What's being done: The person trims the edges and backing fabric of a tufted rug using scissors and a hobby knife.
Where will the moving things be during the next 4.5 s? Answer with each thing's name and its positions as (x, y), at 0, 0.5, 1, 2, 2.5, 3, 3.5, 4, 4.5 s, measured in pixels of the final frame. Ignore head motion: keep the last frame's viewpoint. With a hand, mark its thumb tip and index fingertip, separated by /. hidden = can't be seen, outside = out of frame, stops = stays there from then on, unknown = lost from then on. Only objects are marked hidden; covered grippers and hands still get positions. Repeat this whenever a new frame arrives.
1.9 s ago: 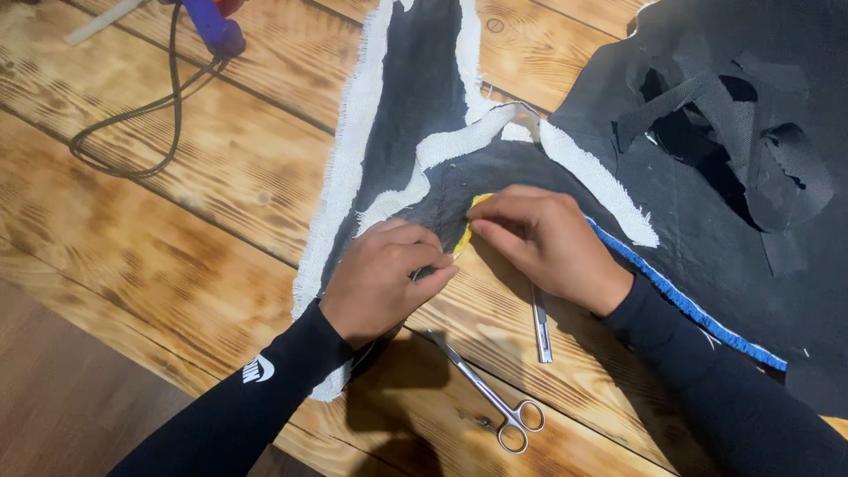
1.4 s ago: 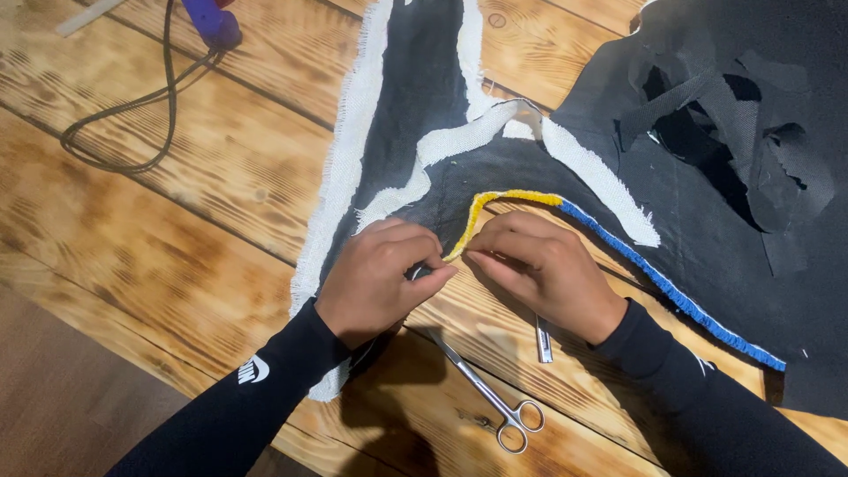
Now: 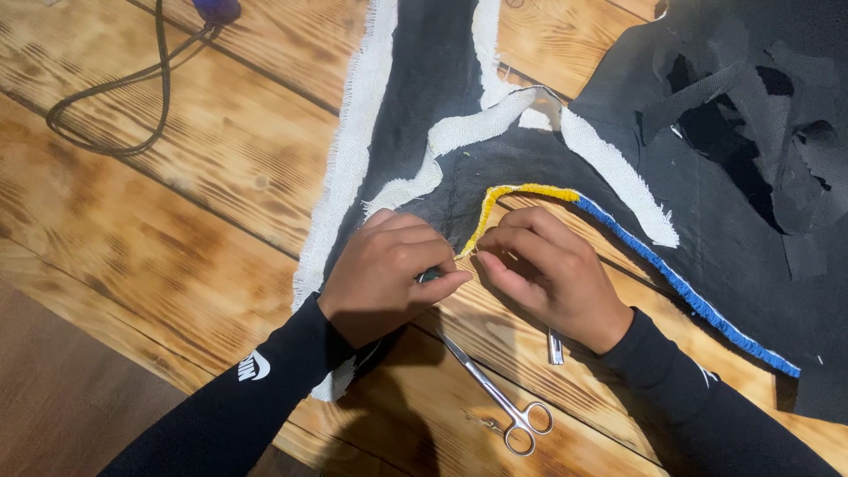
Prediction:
left hand: (465, 277)/(438, 273) (467, 279)/(439, 273) (468, 279)/(440, 273) (475, 285)/(470, 251) (470, 280)/(464, 259) (470, 280)/(461, 261) (479, 286)/(476, 233) (471, 276)/(463, 237) (470, 275)/(463, 240)
right hand: (483, 264)/(485, 245) (491, 257)/(493, 242) (486, 256)/(490, 243) (494, 244)/(502, 233) (486, 252)/(488, 233) (490, 246)/(496, 234) (504, 230)/(508, 219) (505, 240)/(508, 224) (500, 238)/(503, 228)

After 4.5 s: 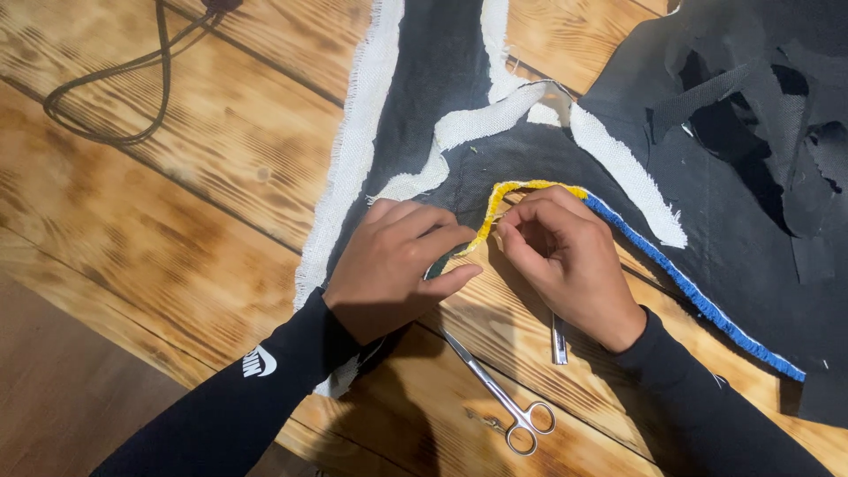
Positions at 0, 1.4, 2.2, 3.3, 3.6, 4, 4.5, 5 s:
silver metal scissors: (498, 394) (498, 394) (487, 369) (590, 248) (581, 270) (577, 259) (574, 255) (606, 258)
slim silver hobby knife: (558, 334) (546, 281) (589, 301) stops
left hand: (475, 271)/(469, 236) (472, 257)/(468, 211) (466, 213)/(470, 203) (482, 205)/(474, 203) (484, 203)/(476, 200) (487, 205)/(478, 203) (488, 204)/(479, 201) (505, 154)/(495, 156)
right hand: (506, 234)/(510, 223) (547, 304)/(559, 273) (495, 390)/(507, 378) (618, 273)/(566, 282) (615, 330)/(595, 308) (605, 313)/(591, 295) (600, 301)/(606, 286) (637, 323)/(647, 293)

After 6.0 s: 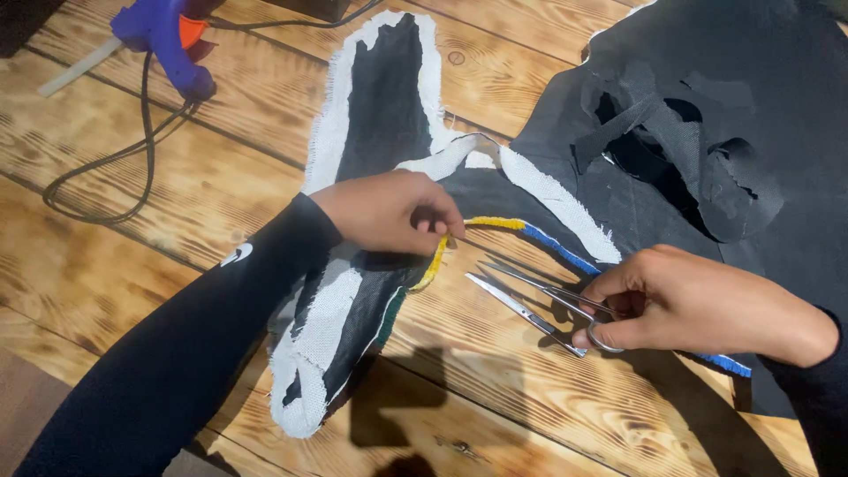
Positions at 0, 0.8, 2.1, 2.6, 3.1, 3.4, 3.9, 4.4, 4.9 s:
silver metal scissors: (554, 290) (511, 279) (507, 277) (541, 290) (547, 273) (517, 271) (507, 275) stops
left hand: (440, 244)/(455, 235) (442, 242)/(437, 240) (440, 237)/(438, 236) (537, 174)/(533, 172) (515, 172)/(513, 166) (430, 219)/(437, 214) (425, 243)/(445, 213) stops
right hand: (579, 345)/(579, 333) (534, 322)/(521, 310) (534, 317)/(519, 300) (564, 335)/(569, 321) (566, 327)/(578, 307) (545, 318)/(540, 286) (536, 320)/(533, 283) stops

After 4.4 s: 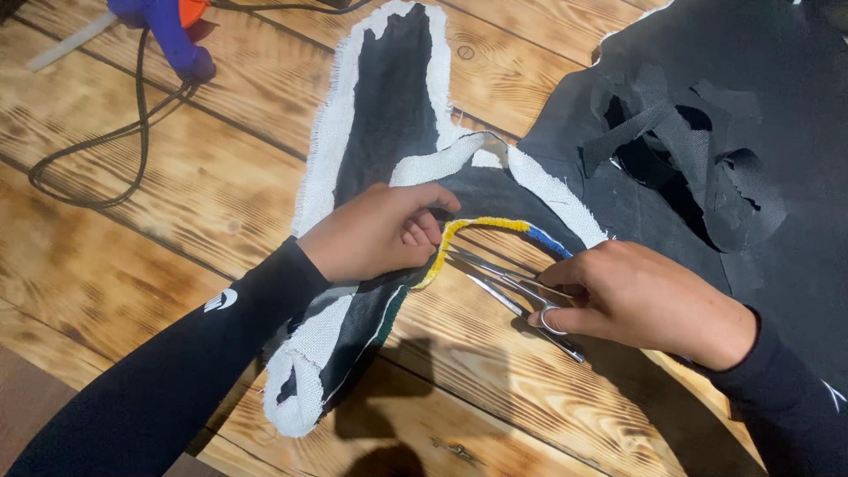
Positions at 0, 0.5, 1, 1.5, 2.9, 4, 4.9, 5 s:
left hand: (426, 245)/(453, 210) (430, 247)/(454, 210) (429, 248)/(452, 211) (436, 250)/(456, 207) (444, 218)/(450, 194) (442, 216)/(445, 195) stops
right hand: (541, 328)/(539, 292) (540, 325)/(540, 290) (529, 327)/(528, 295) (527, 322)/(530, 292) (534, 314)/(529, 284) stops

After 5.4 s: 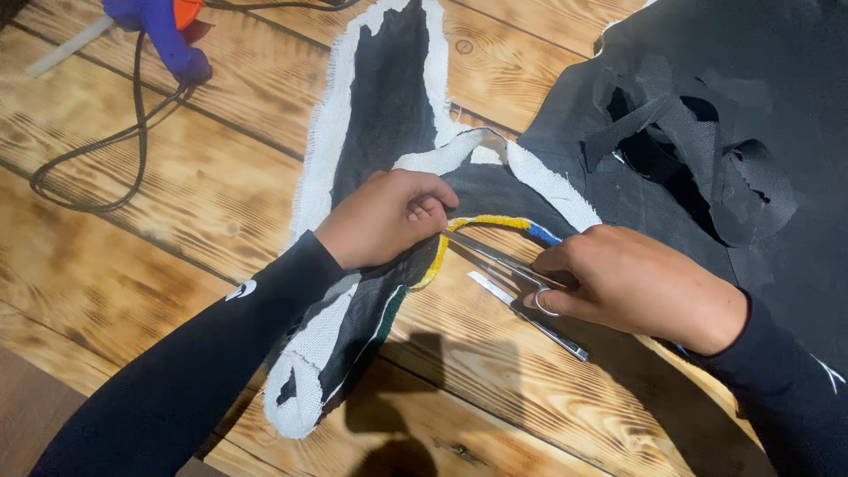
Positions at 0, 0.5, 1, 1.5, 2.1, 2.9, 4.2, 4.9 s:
silver metal scissors: (510, 264) (510, 264) (520, 269) (592, 265) (658, 243) (505, 293) (488, 293) (494, 295)
left hand: (443, 221)/(450, 208) (440, 215)/(445, 207) (439, 213)/(444, 199) (453, 204)/(467, 186) (545, 156)/(554, 147) (422, 286)/(420, 261) (423, 281)/(422, 254) (425, 279)/(422, 257)
right hand: (530, 311)/(530, 285) (530, 308)/(532, 288) (545, 310)/(548, 287) (602, 309)/(621, 288) (666, 291)/(686, 292) (526, 337)/(531, 295) (516, 340)/(520, 315) (517, 342)/(530, 320)

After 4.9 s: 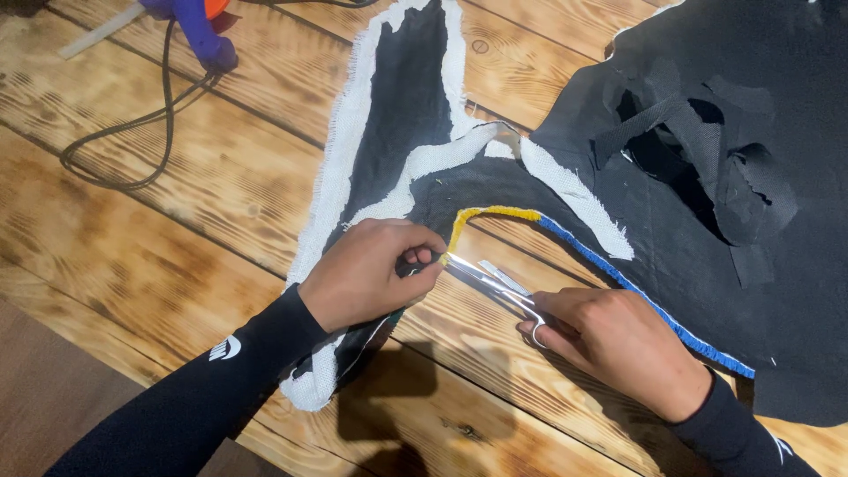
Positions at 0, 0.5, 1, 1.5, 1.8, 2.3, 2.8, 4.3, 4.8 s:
silver metal scissors: (504, 290) (504, 295) (503, 297) (509, 305) (508, 302) (510, 301) (513, 302) (472, 233) (470, 235)
left hand: (438, 271)/(436, 250) (436, 256)/(430, 252) (442, 248)/(435, 246) (444, 246)/(440, 242) (446, 244)/(440, 243) (448, 238)/(442, 238) (450, 245)/(445, 233) (445, 275)/(450, 240) (445, 275)/(455, 225)
right hand: (525, 336)/(538, 315) (521, 339)/(533, 318) (527, 342)/(522, 319) (518, 349)/(518, 334) (523, 347)/(515, 336) (520, 345)/(518, 333) (531, 344)/(519, 329) (456, 268)/(457, 260) (456, 272)/(459, 266)

